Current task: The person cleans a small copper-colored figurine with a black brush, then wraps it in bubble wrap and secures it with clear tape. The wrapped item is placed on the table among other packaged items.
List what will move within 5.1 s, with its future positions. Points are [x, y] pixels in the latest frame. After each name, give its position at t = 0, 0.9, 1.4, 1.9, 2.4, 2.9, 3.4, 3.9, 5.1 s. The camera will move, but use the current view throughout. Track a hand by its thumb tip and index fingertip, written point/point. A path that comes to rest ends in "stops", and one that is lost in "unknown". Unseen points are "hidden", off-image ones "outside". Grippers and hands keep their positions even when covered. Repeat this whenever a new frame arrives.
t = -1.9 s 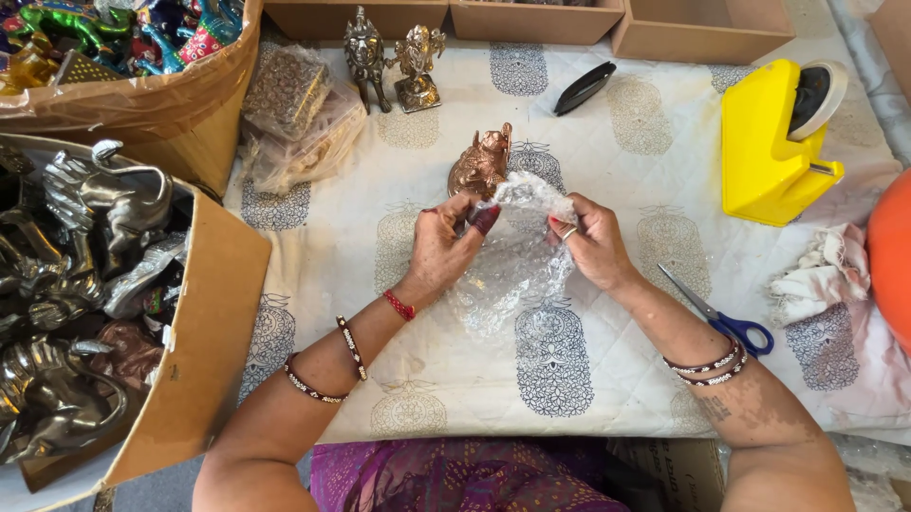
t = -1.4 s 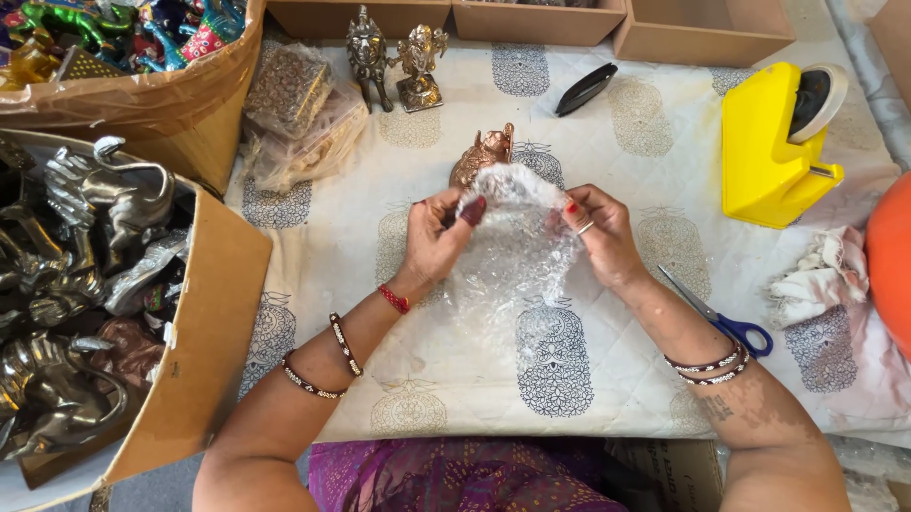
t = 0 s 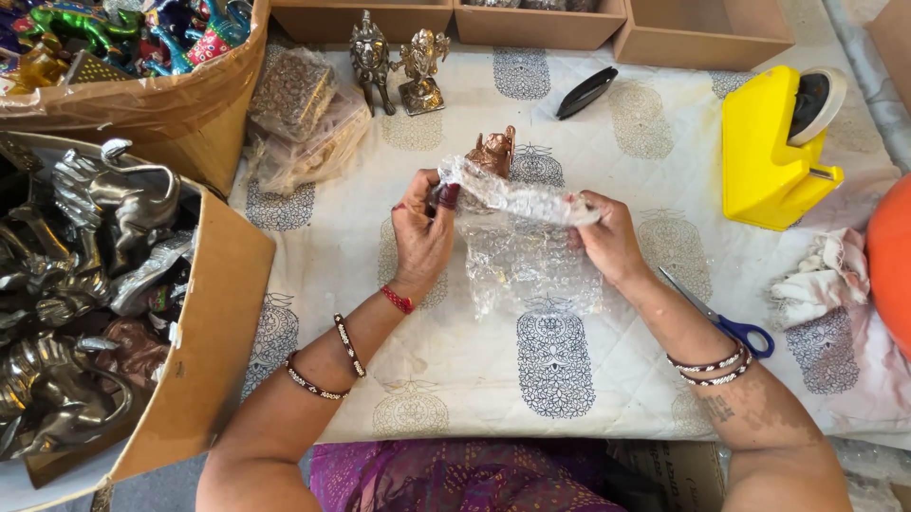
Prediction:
clear bubble wrap sheet: [527, 242] [523, 273] [540, 268] [514, 295] [520, 301] [505, 301] [498, 306] [505, 311] [506, 300]
left hand: [455, 184]/[455, 188] [499, 223]/[501, 202] [485, 225]/[497, 217] [499, 243]/[511, 222] [507, 240]/[507, 220] [499, 252]/[509, 228] [495, 259]/[509, 237] [496, 265]/[511, 238] [522, 250]/[516, 232]
right hand: [568, 208]/[553, 208] [553, 228]/[549, 220] [598, 201]/[597, 188] [536, 247]/[540, 233] [546, 238]/[550, 227] [530, 251]/[524, 241] [528, 257]/[529, 248] [532, 255]/[529, 250] [553, 228]/[552, 227]

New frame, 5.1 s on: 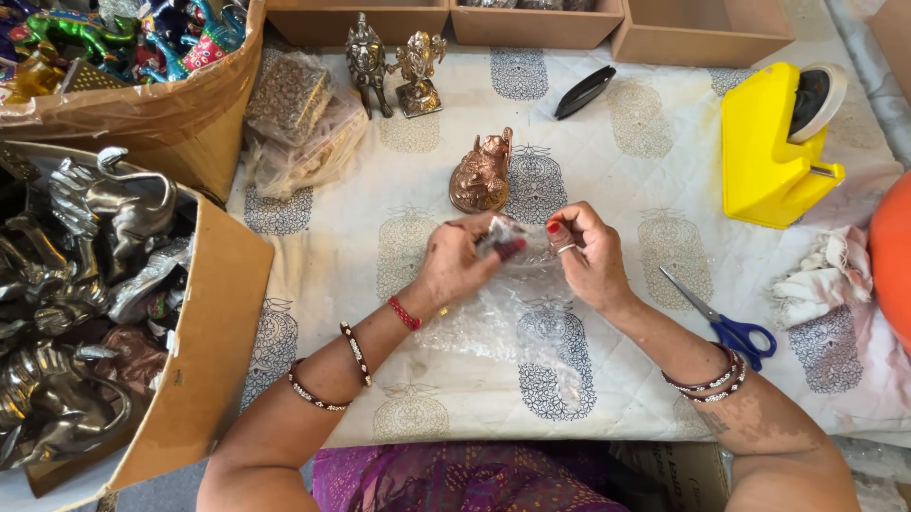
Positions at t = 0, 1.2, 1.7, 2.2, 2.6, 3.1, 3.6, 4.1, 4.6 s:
clear bubble wrap sheet: [505, 302] [501, 301] [501, 312] [508, 296] [504, 285] [517, 257] [509, 260] [531, 254] [526, 260]
left hand: [520, 252]/[514, 234] [502, 238]/[503, 235] [515, 261]/[510, 255] [509, 237]/[504, 238] [496, 220]/[493, 225] [488, 225]/[490, 225] [482, 212]/[484, 207] [479, 212]/[475, 186] [518, 278]/[507, 221]
right hand: [551, 229]/[550, 228] [540, 233]/[538, 222] [545, 234]/[538, 235] [557, 220]/[548, 227] [546, 231]/[543, 227] [563, 205]/[566, 193] [547, 228]/[546, 213] [589, 195]/[616, 165] [563, 215]/[576, 209]

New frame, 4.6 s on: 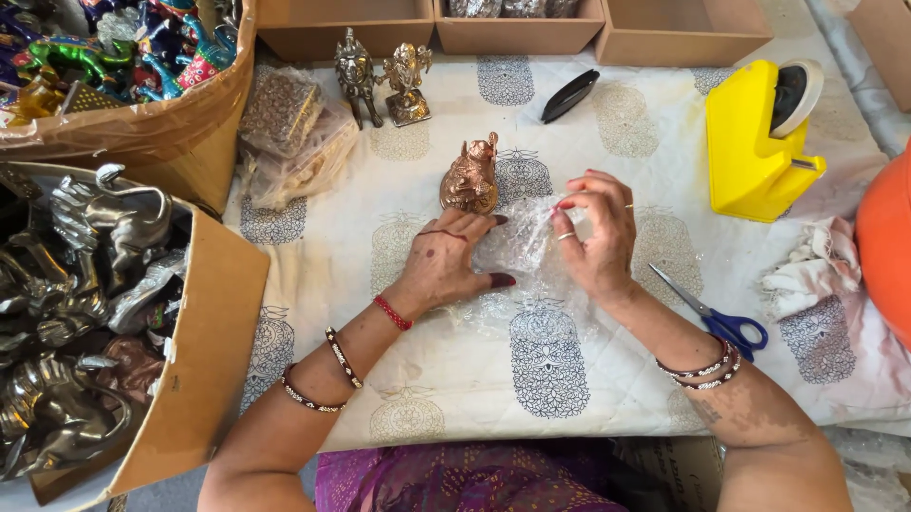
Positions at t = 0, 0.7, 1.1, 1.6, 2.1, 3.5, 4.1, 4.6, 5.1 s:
small copper-colored figurine: [471, 178] [471, 178] [471, 178] [471, 178] [471, 178] [471, 178] [483, 183] [493, 178] [514, 187]
clear bubble wrap sheet: [518, 259] [496, 239] [460, 197] [490, 216] [465, 211] [455, 195] [498, 203] [514, 195] [540, 208]
left hand: [510, 277]/[498, 221] [450, 211]/[463, 202] [411, 143]/[406, 128] [478, 188]/[481, 166] [439, 137]/[424, 129] [414, 131]/[407, 119] [508, 181]/[498, 132] [507, 205]/[492, 122] [537, 216]/[521, 150]
right hand: [553, 213]/[564, 207] [515, 246]/[527, 207] [513, 247]/[516, 214] [522, 245]/[526, 206] [513, 253]/[513, 213] [496, 269]/[500, 219] [530, 236]/[545, 182] [561, 215]/[561, 175] [527, 284]/[551, 264]

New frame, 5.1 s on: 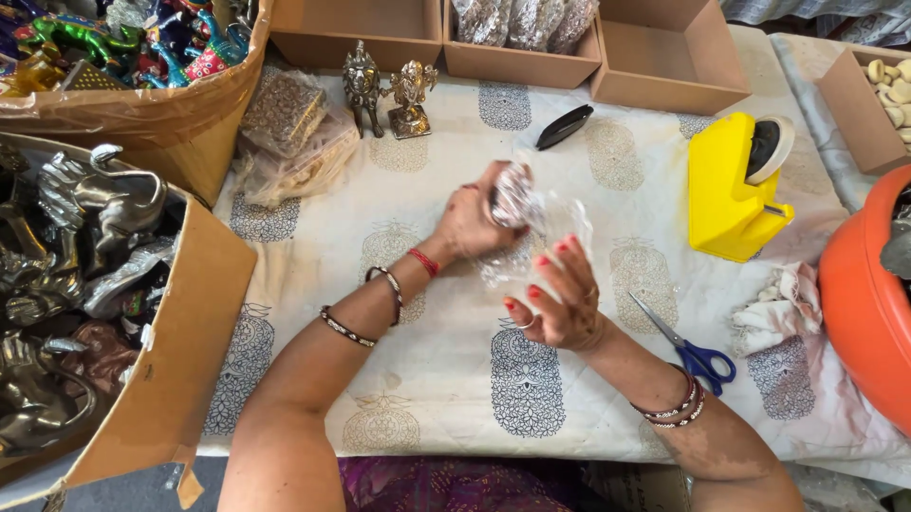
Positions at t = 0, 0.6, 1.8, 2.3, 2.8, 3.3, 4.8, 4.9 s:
small copper-colored figurine: [510, 199] [530, 223] [545, 243] [549, 247] [558, 254] [544, 227] [528, 217] [522, 225]
clear bubble wrap sheet: [531, 225] [526, 239] [549, 248] [551, 249] [560, 260] [557, 238] [545, 240] [536, 245]
left hand: [528, 231]/[517, 167] [521, 271]/[522, 154] [527, 267]/[536, 212] [524, 271]/[539, 219] [528, 271]/[550, 228] [535, 264]/[530, 203] [534, 230]/[534, 174] [520, 198]/[534, 183]
right hand: [515, 296]/[540, 276] [514, 254]/[551, 188] [533, 261]/[562, 200] [607, 223]/[596, 186] [598, 231]/[581, 228] [571, 233]/[574, 215] [604, 208]/[612, 210] [594, 206]/[605, 211]

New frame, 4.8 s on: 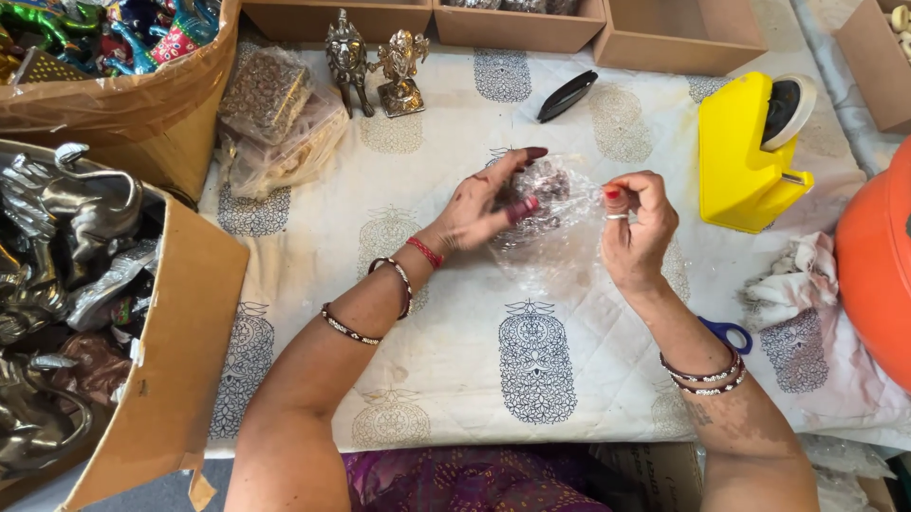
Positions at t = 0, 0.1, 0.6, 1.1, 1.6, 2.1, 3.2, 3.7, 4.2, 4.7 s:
small copper-colored figurine: [532, 199] [526, 207] [530, 207] [533, 203] [546, 200] [548, 199] [538, 201] [557, 188] [557, 191] [547, 199]
clear bubble wrap sheet: [548, 220] [538, 226] [540, 224] [545, 230] [540, 238] [541, 237] [537, 220] [564, 201] [565, 204] [554, 217]
left hand: [536, 210]/[534, 150] [520, 177]/[534, 160] [549, 188]/[555, 168] [553, 180]/[567, 150] [560, 211]/[567, 168] [559, 215]/[560, 169] [539, 252]/[542, 166] [542, 241]/[533, 159] [540, 190]/[514, 114] [542, 205]/[550, 157]
right hand: [611, 185]/[619, 186] [599, 183]/[610, 187] [580, 201]/[585, 196] [591, 191]/[595, 191] [570, 202]/[563, 209] [565, 219]/[573, 174] [529, 232]/[562, 168] [588, 184]/[572, 175] [584, 186]/[570, 172] [570, 200]/[555, 185]

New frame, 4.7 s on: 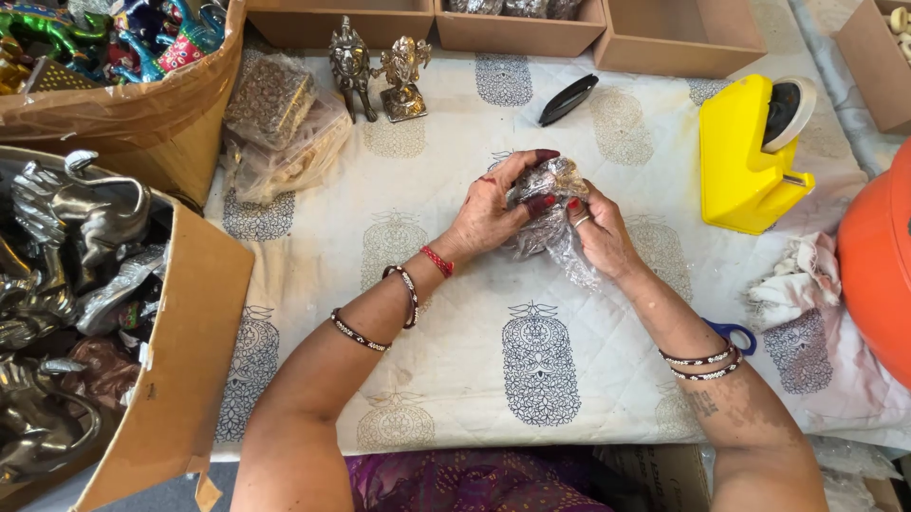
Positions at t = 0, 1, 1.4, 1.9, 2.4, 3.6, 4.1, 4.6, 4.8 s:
small copper-colored figurine: [544, 199] [536, 199] [523, 190] [539, 209] [512, 182] [515, 179] [518, 185] [525, 193] [526, 194]
clear bubble wrap sheet: [551, 218] [550, 211] [542, 193] [544, 209] [515, 186] [517, 185] [520, 185] [528, 196] [529, 196]
left hand: [539, 206]/[547, 158] [538, 193]/[517, 161] [517, 169]/[523, 151] [535, 188]/[543, 173] [498, 154]/[510, 145] [498, 152]/[508, 145] [506, 161]/[515, 150] [517, 174]/[526, 154] [519, 173]/[527, 154]
right hand: [567, 200]/[552, 186] [567, 196]/[561, 180] [579, 202]/[576, 187] [570, 213]/[569, 189] [527, 247]/[538, 214] [557, 212]/[561, 208] [556, 206]/[556, 189] [562, 207]/[565, 209] [563, 204]/[564, 214]

